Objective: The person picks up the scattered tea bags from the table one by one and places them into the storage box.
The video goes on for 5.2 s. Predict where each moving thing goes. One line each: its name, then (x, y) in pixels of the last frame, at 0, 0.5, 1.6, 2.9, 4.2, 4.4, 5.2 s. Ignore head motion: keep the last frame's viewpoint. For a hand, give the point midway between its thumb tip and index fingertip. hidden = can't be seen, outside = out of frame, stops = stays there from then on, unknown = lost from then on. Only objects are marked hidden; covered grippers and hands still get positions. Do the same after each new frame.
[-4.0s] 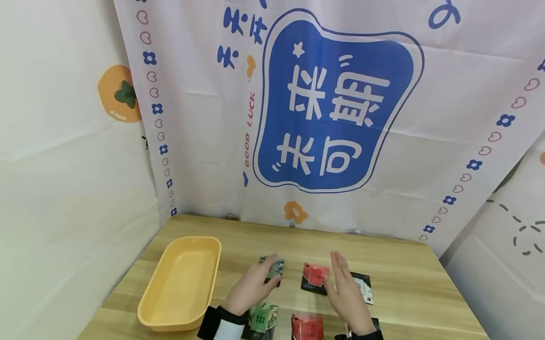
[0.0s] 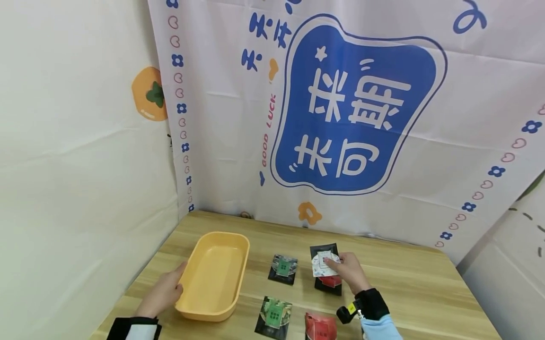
white and black tea bag: (325, 261) (310, 259) (285, 255) (259, 255) (244, 257) (242, 257) (229, 263)
right hand: (318, 262) (305, 259) (281, 254) (255, 254) (240, 256) (238, 256) (228, 255)

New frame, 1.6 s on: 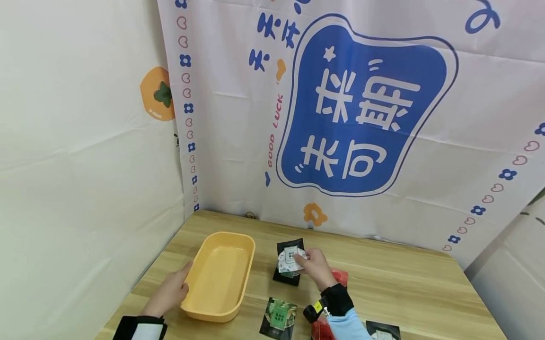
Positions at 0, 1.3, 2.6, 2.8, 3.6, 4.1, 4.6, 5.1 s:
white and black tea bag: (291, 256) (265, 256) (249, 257) (247, 257) (234, 263) (223, 280) stops
right hand: (286, 255) (260, 254) (245, 256) (243, 256) (233, 255) (240, 253) (248, 253) (257, 256)

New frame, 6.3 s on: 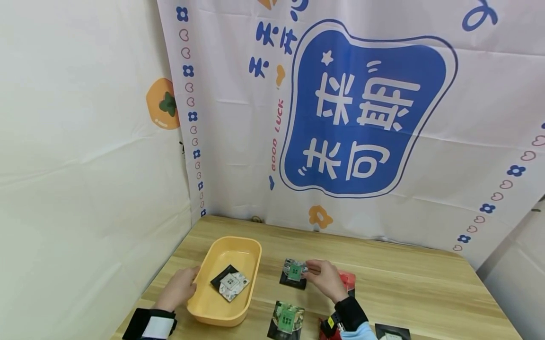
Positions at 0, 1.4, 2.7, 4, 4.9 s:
red and black tea bag: (347, 283) (336, 283) (336, 284) (328, 276) (324, 273)
right hand: (297, 268) (324, 274) (331, 276) (325, 268) (321, 266)

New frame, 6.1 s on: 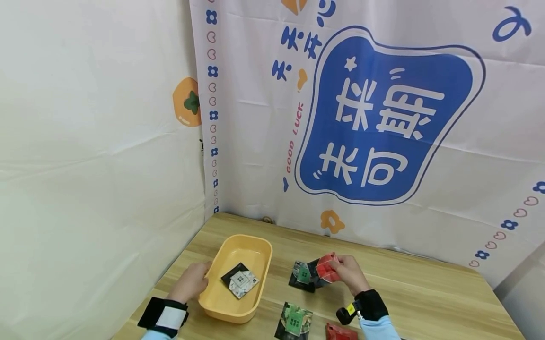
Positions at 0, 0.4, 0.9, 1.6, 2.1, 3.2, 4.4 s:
red and black tea bag: (324, 270) (322, 270) (317, 269) (306, 267) (299, 268) (287, 266) (275, 265)
right hand: (322, 263) (319, 262) (314, 262) (303, 259) (296, 259) (286, 258) (275, 257)

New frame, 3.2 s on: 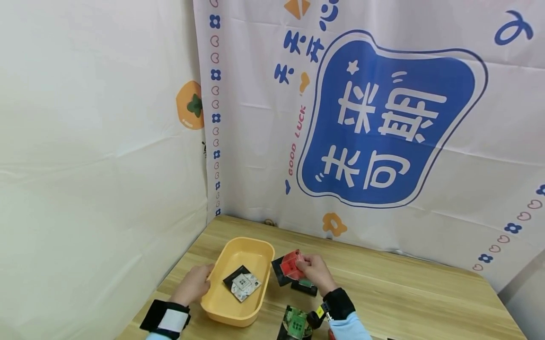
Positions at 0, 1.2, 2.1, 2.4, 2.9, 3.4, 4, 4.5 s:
red and black tea bag: (289, 268) (278, 268) (263, 268) (259, 270) (254, 272) (239, 287) stops
right hand: (288, 261) (277, 259) (263, 260) (257, 262) (252, 264) (256, 260) (300, 261) (305, 267)

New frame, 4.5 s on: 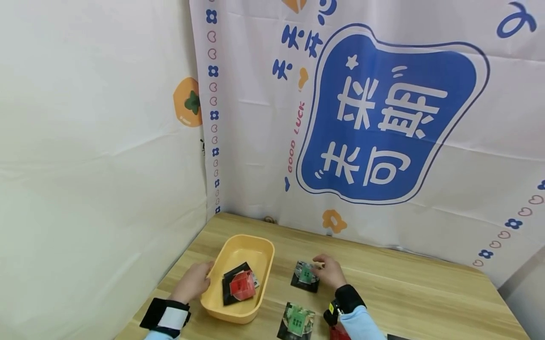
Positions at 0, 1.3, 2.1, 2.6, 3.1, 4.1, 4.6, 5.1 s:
green and black tea bag: (306, 276) (306, 273) (307, 273) (310, 266) (310, 263) (297, 254) (294, 254) (286, 254)
right hand: (305, 264) (298, 270) (303, 273) (308, 266) (307, 264) (296, 255) (290, 255) (283, 254)

